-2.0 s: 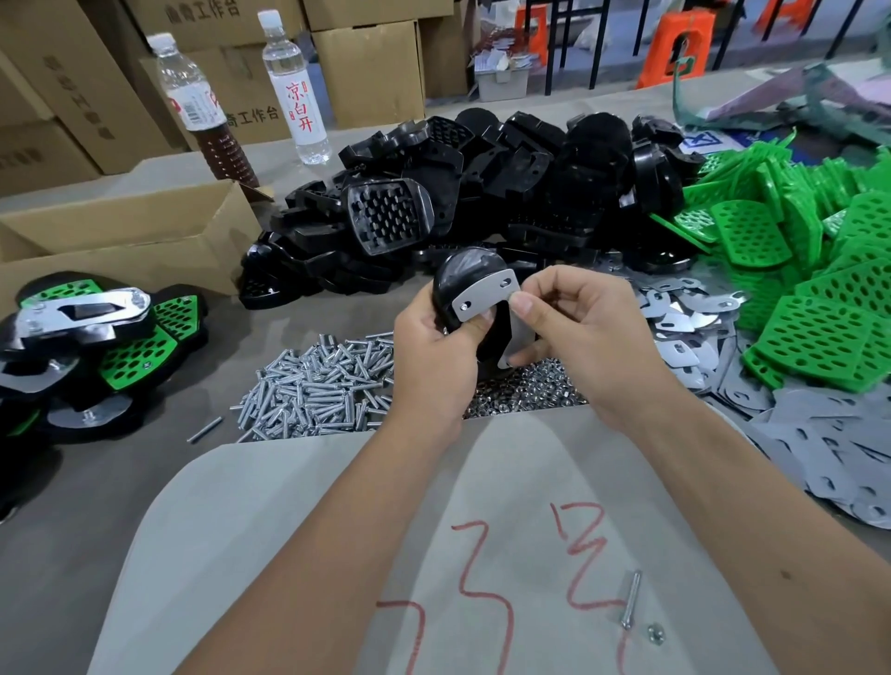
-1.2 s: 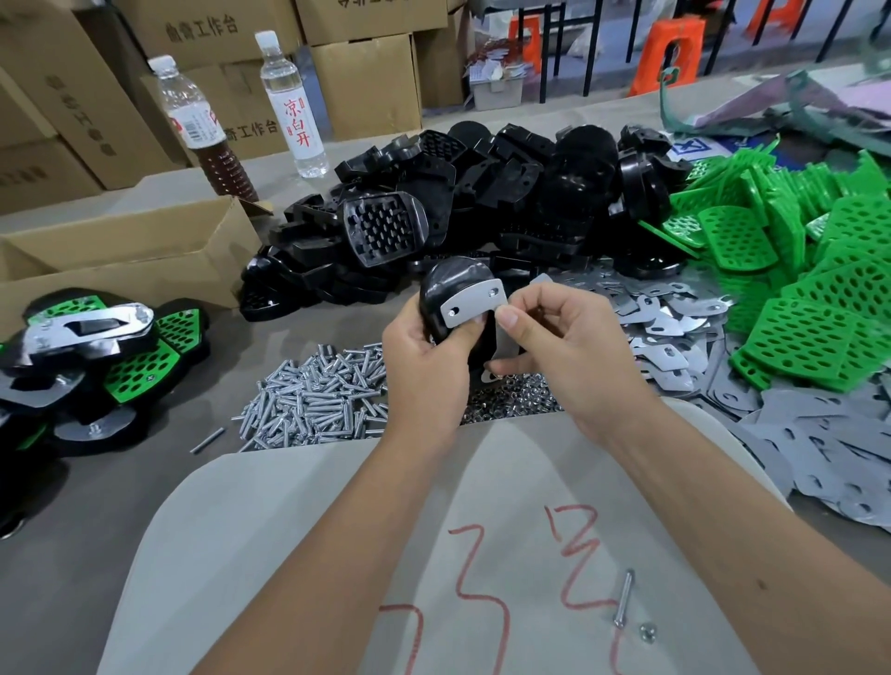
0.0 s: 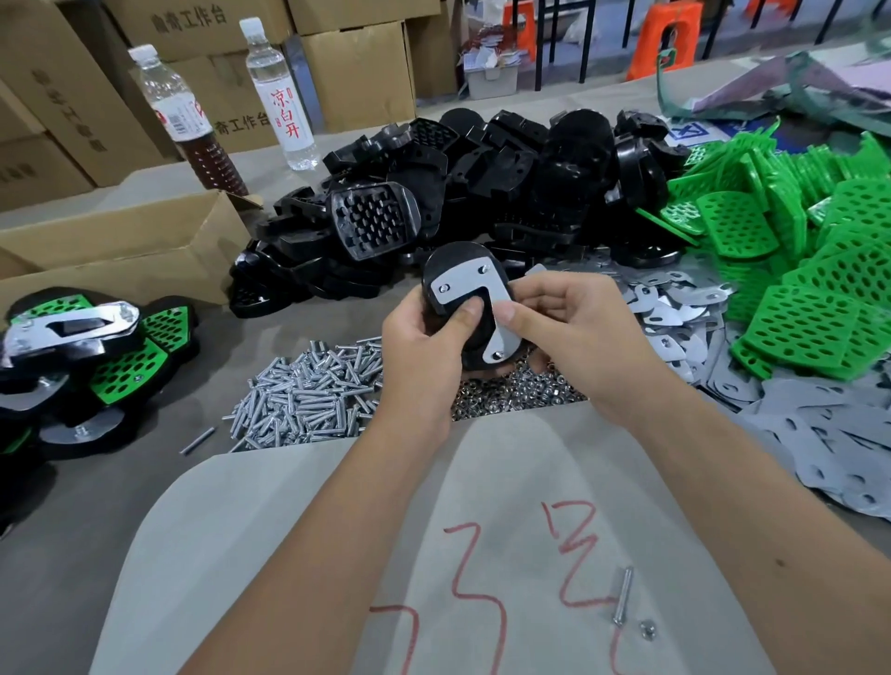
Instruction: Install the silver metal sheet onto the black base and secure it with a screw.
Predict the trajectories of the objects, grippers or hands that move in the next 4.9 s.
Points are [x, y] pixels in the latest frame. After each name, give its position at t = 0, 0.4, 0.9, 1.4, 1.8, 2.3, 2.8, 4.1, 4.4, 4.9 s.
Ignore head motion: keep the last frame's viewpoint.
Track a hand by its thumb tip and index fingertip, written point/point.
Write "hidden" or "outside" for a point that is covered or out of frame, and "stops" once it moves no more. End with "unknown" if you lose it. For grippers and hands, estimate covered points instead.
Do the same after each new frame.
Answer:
black plastic base: [469, 305] [492, 287] [490, 292] [483, 309] [478, 314] [529, 308] [505, 291] [469, 279] [469, 277] [452, 273]
long-armed silver metal sheet: [487, 294] [511, 278] [509, 280] [504, 301] [496, 306] [525, 280] [506, 265] [458, 261] [454, 259] [436, 254]
long-armed silver metal sheet: hidden hidden hidden hidden hidden hidden hidden [582, 250] [557, 238] hidden
left hand: [473, 303]/[476, 283] [493, 321]/[494, 297] [504, 316]/[493, 297] [479, 305]/[475, 284] [476, 308]/[472, 284] [503, 310]/[508, 300] [479, 301]/[476, 291] [450, 297]/[446, 285] [455, 298]/[447, 297] [440, 296]/[430, 296]
right hand: [501, 305]/[492, 305] [522, 293]/[510, 287] [513, 297]/[513, 304] [504, 295]/[507, 312] [497, 311]/[497, 312] [538, 275]/[559, 248] [600, 247]/[591, 258] [567, 261]/[560, 255] [558, 251]/[538, 233] [516, 303]/[535, 306]

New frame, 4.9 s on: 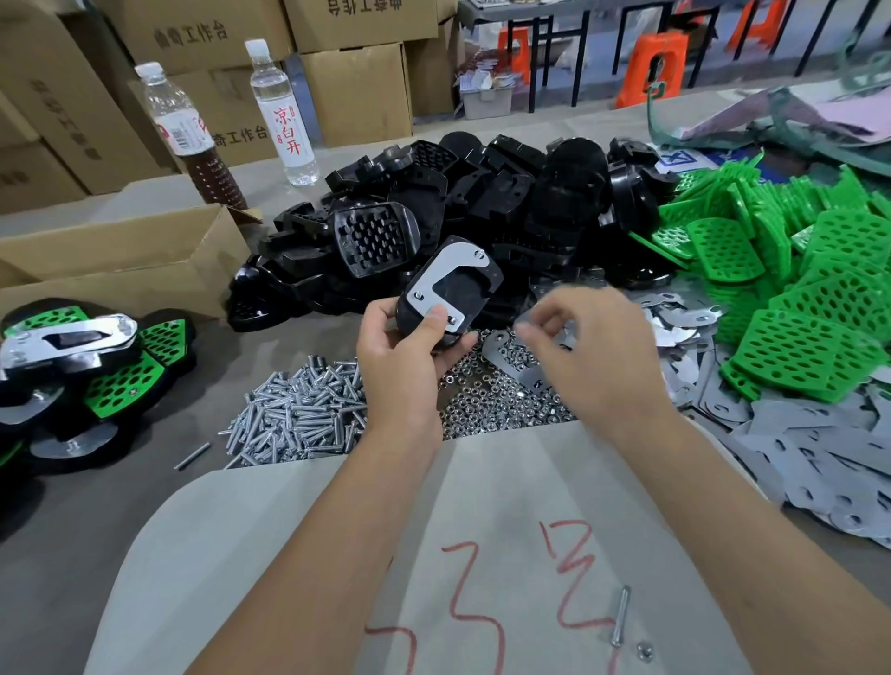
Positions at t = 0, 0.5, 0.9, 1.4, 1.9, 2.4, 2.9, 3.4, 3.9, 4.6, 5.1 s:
black plastic base: [451, 292] [455, 294] [467, 299] [472, 299] [477, 301] [485, 304] [487, 302] [495, 311] [507, 302] [465, 291] [475, 297]
long-armed silver metal sheet: [436, 273] [440, 275] [455, 281] [458, 281] [466, 281] [476, 285] [476, 281] [486, 288] [499, 279] [449, 270] [460, 276]
short-armed silver metal sheet: [511, 362] [574, 277] [542, 281] [522, 302] [522, 302] [524, 307] [515, 311] [523, 323] [532, 320] [489, 295] [502, 302]
left hand: [440, 314]/[430, 314] [443, 317]/[433, 313] [461, 321]/[449, 318] [458, 326]/[451, 321] [460, 317]/[457, 324] [466, 321]/[466, 319] [459, 310]/[465, 300] [474, 319]/[479, 305] [484, 312]/[486, 313] [450, 313]/[430, 283] [461, 322]/[460, 309]
right hand: [514, 322]/[532, 326] [592, 273]/[579, 298] [526, 293]/[536, 307] [508, 311]/[514, 325] [508, 313]/[517, 331] [509, 313]/[524, 341] [537, 289]/[546, 282] [546, 303]/[535, 302] [549, 304]/[541, 289] [516, 326]/[534, 351] [518, 337]/[530, 337]

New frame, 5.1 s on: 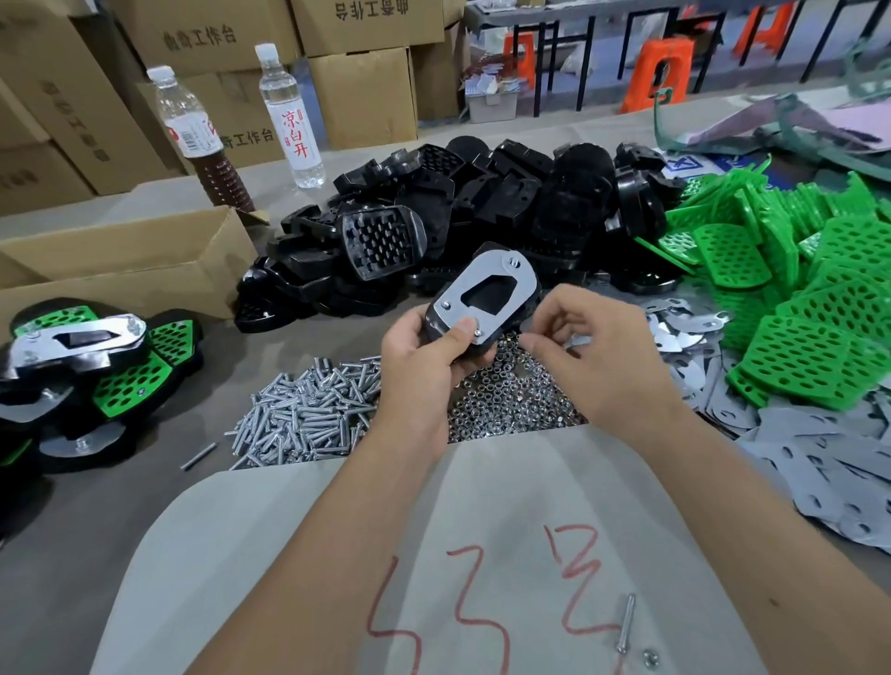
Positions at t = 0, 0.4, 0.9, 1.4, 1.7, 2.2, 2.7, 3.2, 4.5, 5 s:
short-armed silver metal sheet: [510, 306] [503, 300] [522, 296] [531, 296] [528, 298] [525, 294] [525, 294] [506, 298] [519, 292] [513, 288]
small silver nut: hidden [520, 314] [496, 336] [499, 336] [498, 337] [497, 336] [497, 335] [491, 329] [495, 326] [494, 321]
left hand: [468, 326]/[467, 312] [463, 323]/[472, 315] [483, 325]/[476, 327] [486, 326]/[480, 317] [488, 330]/[478, 324] [489, 332]/[472, 331] [489, 329]/[473, 329] [477, 325]/[464, 323] [488, 328]/[474, 323] [481, 327]/[478, 327]
right hand: [525, 342]/[537, 342] [527, 322]/[521, 307] [496, 339]/[497, 327] [504, 339]/[500, 330] [503, 339]/[497, 331] [498, 337]/[510, 337] [500, 340]/[512, 339] [517, 315]/[522, 351] [500, 334]/[502, 335] [504, 323]/[494, 310]

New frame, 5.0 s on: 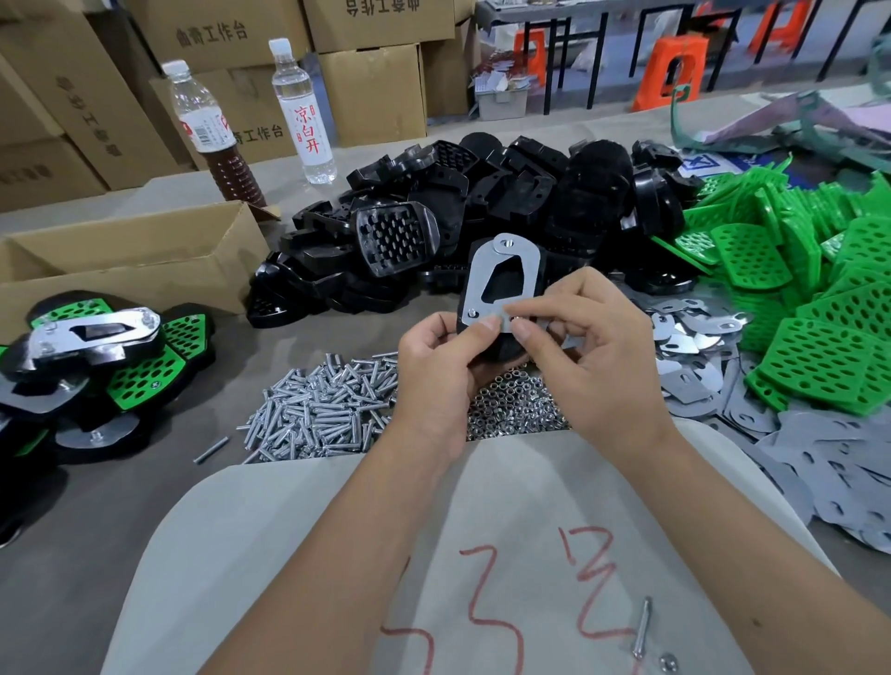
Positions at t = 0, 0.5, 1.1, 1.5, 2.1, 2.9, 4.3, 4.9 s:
black plastic base: [501, 292] [502, 292] [493, 288] [483, 292] [483, 299] [481, 290] [508, 295] [500, 296]
long-armed silver metal sheet: [479, 277] [481, 277] [471, 271] [461, 277] [474, 287] [466, 278] [509, 279] [511, 278]
short-armed silver metal sheet: [528, 285] [531, 283] [518, 278] [509, 283] [511, 281] [509, 280] [543, 275] [531, 278]
left hand: [494, 324]/[492, 325] [495, 325]/[489, 325] [489, 321]/[484, 324] [486, 317]/[473, 326] [493, 319]/[469, 339] [492, 310]/[469, 330] [515, 321]/[494, 328] [509, 322]/[486, 331]
right hand: [518, 320]/[508, 307] [515, 320]/[515, 321] [503, 323]/[501, 302] [515, 315]/[513, 308] [515, 319]/[525, 329] [520, 300]/[542, 345] [520, 316]/[514, 312] [523, 315]/[520, 317]

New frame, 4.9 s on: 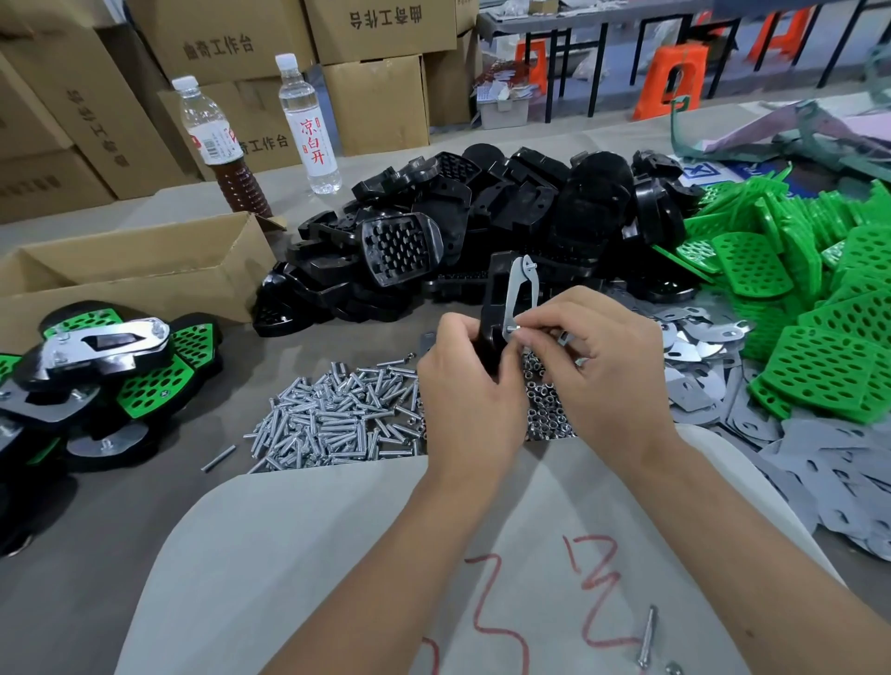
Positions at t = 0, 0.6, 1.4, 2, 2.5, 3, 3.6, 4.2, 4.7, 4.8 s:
black plastic base: [503, 306] [508, 306] [521, 309] [516, 314] [512, 316] [524, 321] [521, 321] [507, 318] [531, 307] [530, 302]
long-armed silver metal sheet: [514, 288] [523, 288] [532, 291] [532, 291] [497, 296] [511, 301] [505, 304] [522, 289] [483, 287] [475, 287]
short-armed silver metal sheet: [533, 288] [538, 289] [546, 292] [547, 286] [540, 312] [547, 332] [535, 335] [533, 282] [507, 286] [502, 287]
small silver nut: [511, 330] [518, 329] [526, 333] [527, 334] [527, 334] [532, 338] [538, 343] hidden hidden hidden
left hand: [512, 332]/[489, 341] [519, 331]/[493, 340] [531, 342]/[499, 346] [531, 336]/[499, 348] [503, 339]/[494, 342] [516, 344]/[505, 354] [518, 345]/[500, 351] [527, 338]/[497, 351] [530, 340]/[512, 353] [517, 339]/[514, 358]
right hand: [525, 324]/[523, 327] [527, 332]/[524, 328] [531, 317]/[537, 340] [525, 315]/[540, 339] [570, 292]/[528, 279] [577, 288]/[520, 322] [550, 307]/[505, 319] [537, 325]/[537, 333] [558, 308]/[548, 343] [557, 309]/[547, 345]

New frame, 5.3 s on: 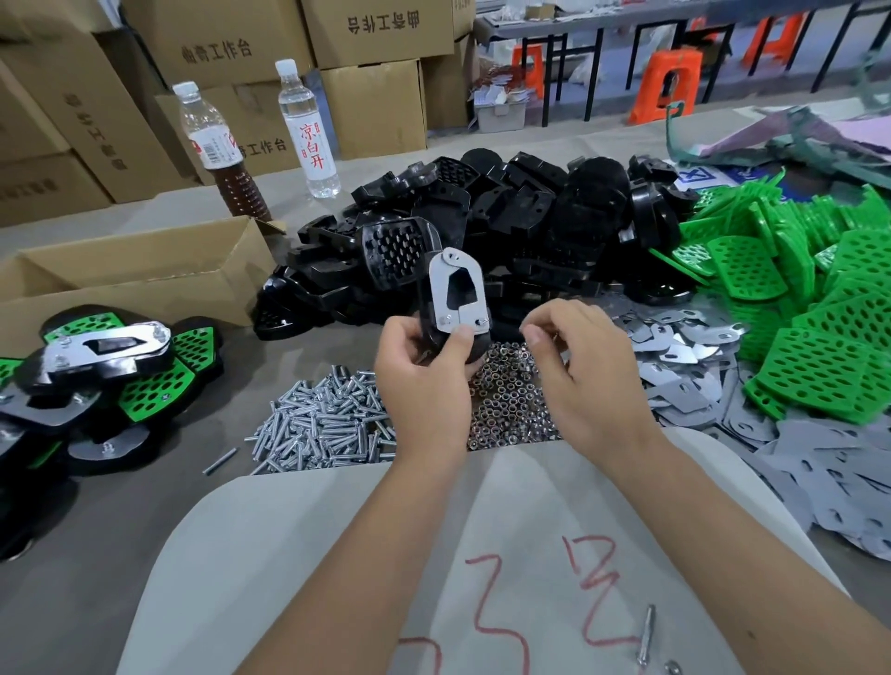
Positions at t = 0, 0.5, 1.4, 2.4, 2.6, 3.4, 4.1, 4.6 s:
black plastic base: [454, 302] [432, 320] [495, 346] [525, 381] [521, 384] [512, 381] [503, 346] [513, 346]
long-armed silver metal sheet: [439, 288] [405, 317] [470, 353] [504, 370] [500, 371] [491, 374] [477, 350] [486, 350]
short-armed silver metal sheet: [477, 294] [457, 310] [519, 339] [546, 373] [541, 374] [534, 372] [522, 337] [531, 338]
small silver nut: [476, 323] [469, 330] [525, 366] [544, 405] [538, 406] [533, 405] [535, 350] [545, 348]
small silver nut: hidden hidden [546, 309] [518, 322] [511, 326] [502, 329] [465, 312] [473, 319]
left hand: [462, 329]/[443, 338] [470, 344]/[417, 309] [468, 313]/[485, 310] [498, 317]/[533, 327] [493, 315]/[526, 326] [491, 323]/[500, 354] [459, 324]/[475, 329] [467, 321]/[480, 328]
right hand: [537, 328]/[528, 338] [500, 378]/[515, 380] [543, 317]/[547, 303] [536, 323]/[532, 310] [529, 323]/[522, 314] [546, 318]/[545, 310] [535, 327]/[531, 317] [542, 328]/[545, 308]

